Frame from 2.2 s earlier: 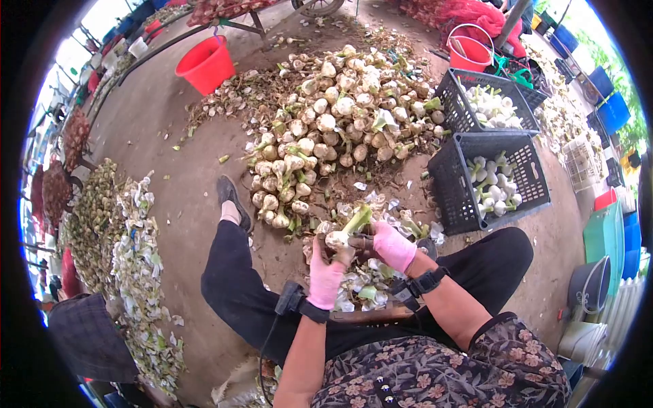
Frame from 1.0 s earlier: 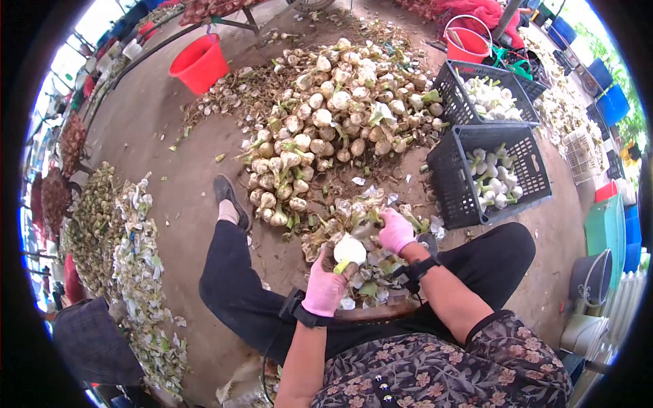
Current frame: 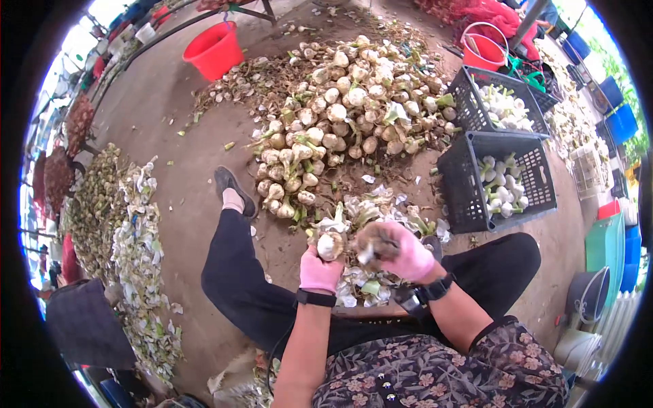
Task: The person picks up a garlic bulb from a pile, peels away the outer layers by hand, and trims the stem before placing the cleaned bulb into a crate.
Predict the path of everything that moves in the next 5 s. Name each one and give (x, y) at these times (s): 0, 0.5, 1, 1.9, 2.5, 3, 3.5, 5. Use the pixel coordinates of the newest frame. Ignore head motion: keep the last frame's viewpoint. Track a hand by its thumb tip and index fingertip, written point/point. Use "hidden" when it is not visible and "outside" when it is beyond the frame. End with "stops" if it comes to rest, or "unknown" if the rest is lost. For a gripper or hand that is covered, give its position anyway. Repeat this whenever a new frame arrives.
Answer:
garlic bulb with green stem: (330, 245) (332, 244) (341, 243) (345, 244) (324, 245) (318, 234) (400, 185) hidden
small knife: (373, 247) (361, 243) (363, 249) (364, 251) (362, 247) (351, 294) hidden (370, 206)
left hand: (322, 234)/(328, 227) (316, 230)/(323, 222) (349, 242)/(344, 231) (352, 242)/(346, 228) (300, 232)/(313, 223) (311, 228)/(318, 221) (331, 220)/(331, 210) (358, 237)/(337, 215)
right hand: (367, 253)/(362, 253) (354, 250)/(352, 240) (365, 253)/(353, 240) (359, 258)/(355, 256) (363, 247)/(350, 233) (361, 302)/(336, 291) (397, 200)/(397, 181) (354, 208)/(354, 197)

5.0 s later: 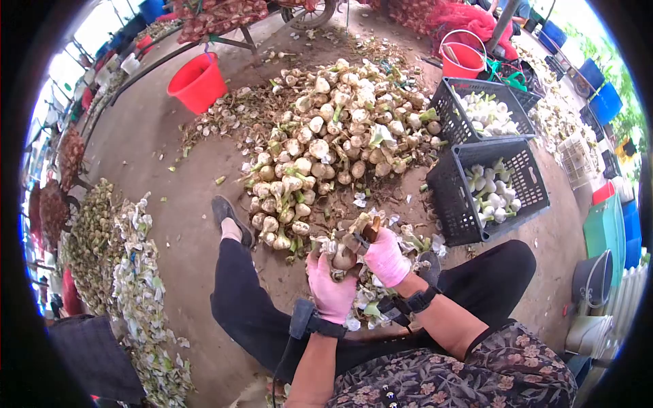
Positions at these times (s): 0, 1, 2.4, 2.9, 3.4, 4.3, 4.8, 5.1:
garlic bulb with green stem: (344, 257) (345, 263) (350, 276) (348, 279) (349, 285) (349, 290) (349, 287) (351, 294)
small knife: (362, 238) (372, 249) (369, 258) (376, 267) (372, 276) (372, 278) (372, 279) (375, 284)
left hand: (354, 267)/(332, 248) (324, 263)/(336, 254) (352, 288)/(345, 263) (337, 284)/(342, 264) (336, 287)/(344, 269) (331, 290)/(345, 271) (359, 296)/(352, 268) (356, 301)/(354, 274)
right hand: (347, 242)/(347, 230) (363, 255)/(359, 241) (364, 267)/(352, 254) (380, 265)/(359, 256) (382, 276)/(361, 270) (388, 245)/(377, 240) (385, 277)/(357, 271) (384, 282)/(363, 277)

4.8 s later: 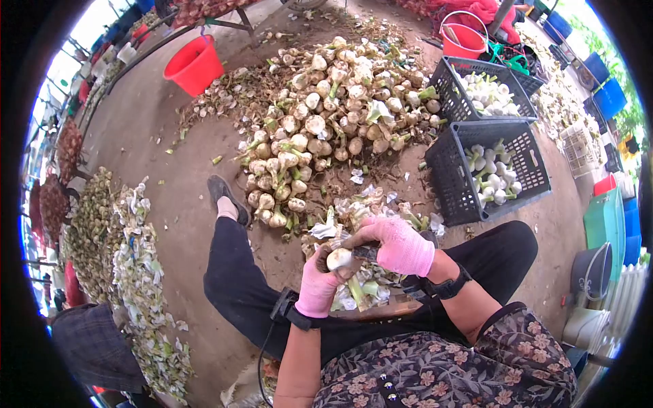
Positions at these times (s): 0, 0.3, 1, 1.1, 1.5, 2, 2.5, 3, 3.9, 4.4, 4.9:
garlic bulb with green stem: (341, 261) (344, 268) (343, 242) (347, 244) (339, 248) (334, 250) (341, 253) (345, 256) (350, 275) (340, 253) (348, 267)
small knife: (365, 253) (368, 258) (367, 233) (365, 231) (363, 241) (367, 244) (370, 248) (375, 252) (373, 251) (372, 251) (377, 239)
left hand: (351, 270)/(346, 242) (348, 275)/(347, 249) (361, 257)/(333, 230) (360, 258)/(332, 231) (364, 261)/(336, 237) (321, 249)/(336, 237) (356, 267)/(340, 239) (356, 272)/(337, 239) (335, 281)/(340, 247) (327, 256)/(330, 235) (312, 263)/(336, 246)
right hand: (379, 251)/(350, 244) (378, 257)/(356, 251) (357, 227)/(355, 219) (354, 227)/(355, 219) (352, 238)/(346, 229) (365, 241)/(349, 230) (378, 237)/(370, 229) (380, 249)/(357, 232) (380, 239)/(372, 234) (370, 252)/(359, 242) (380, 242)/(374, 234)

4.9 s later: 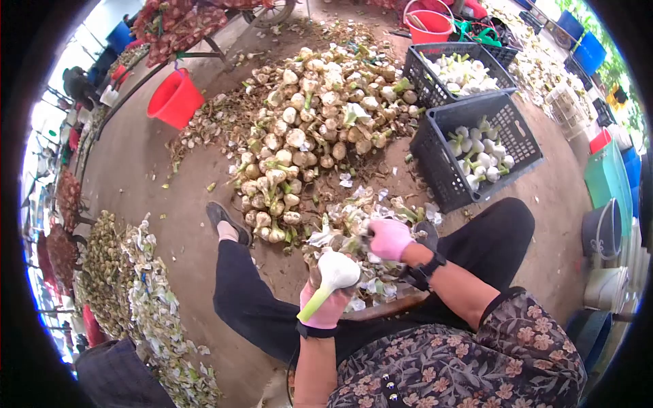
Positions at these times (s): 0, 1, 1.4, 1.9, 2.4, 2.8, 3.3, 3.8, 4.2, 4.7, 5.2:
garlic bulb with green stem: hidden hidden hidden (317, 218) (321, 250) (321, 256) (316, 254) (312, 259) (329, 265) (323, 258) (336, 270)
small knife: (367, 239) hidden hidden hidden (323, 237) (334, 241) (336, 242) (339, 243) (341, 246) (344, 249) hidden
left hand: (303, 271)/(324, 251) (320, 241)/(320, 235) (335, 238)/(336, 237) (327, 235)/(320, 230) (331, 259)/(306, 242) (332, 264)/(307, 248) (294, 257)/(295, 247) (326, 267)/(310, 247) (339, 281)/(322, 251) (309, 265)/(319, 247) (318, 276)/(328, 253)
right hand: (370, 241)/(364, 234) (377, 152)/(373, 149) (299, 143)/(290, 132) (325, 218)/(311, 207) (312, 235)/(311, 230) (322, 246)/(321, 239) (343, 246)/(325, 244) (346, 242)/(331, 224) (362, 224)/(349, 208) (346, 244)/(333, 237) (373, 240)/(358, 234)

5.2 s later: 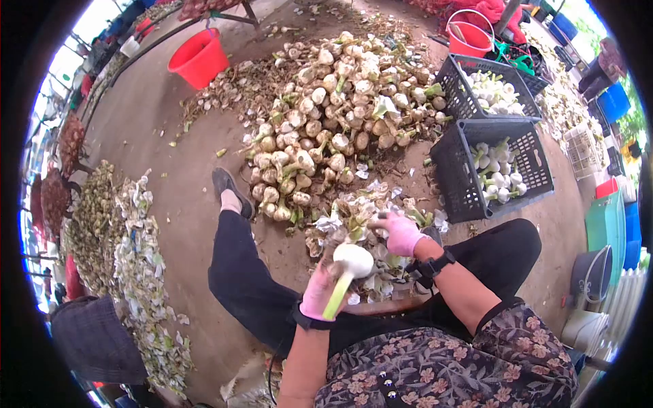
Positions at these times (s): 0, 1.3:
left hand: (335, 265)/(346, 242) (342, 223)/(326, 213)
right hand: (386, 236)/(371, 227) (347, 183)/(347, 178)

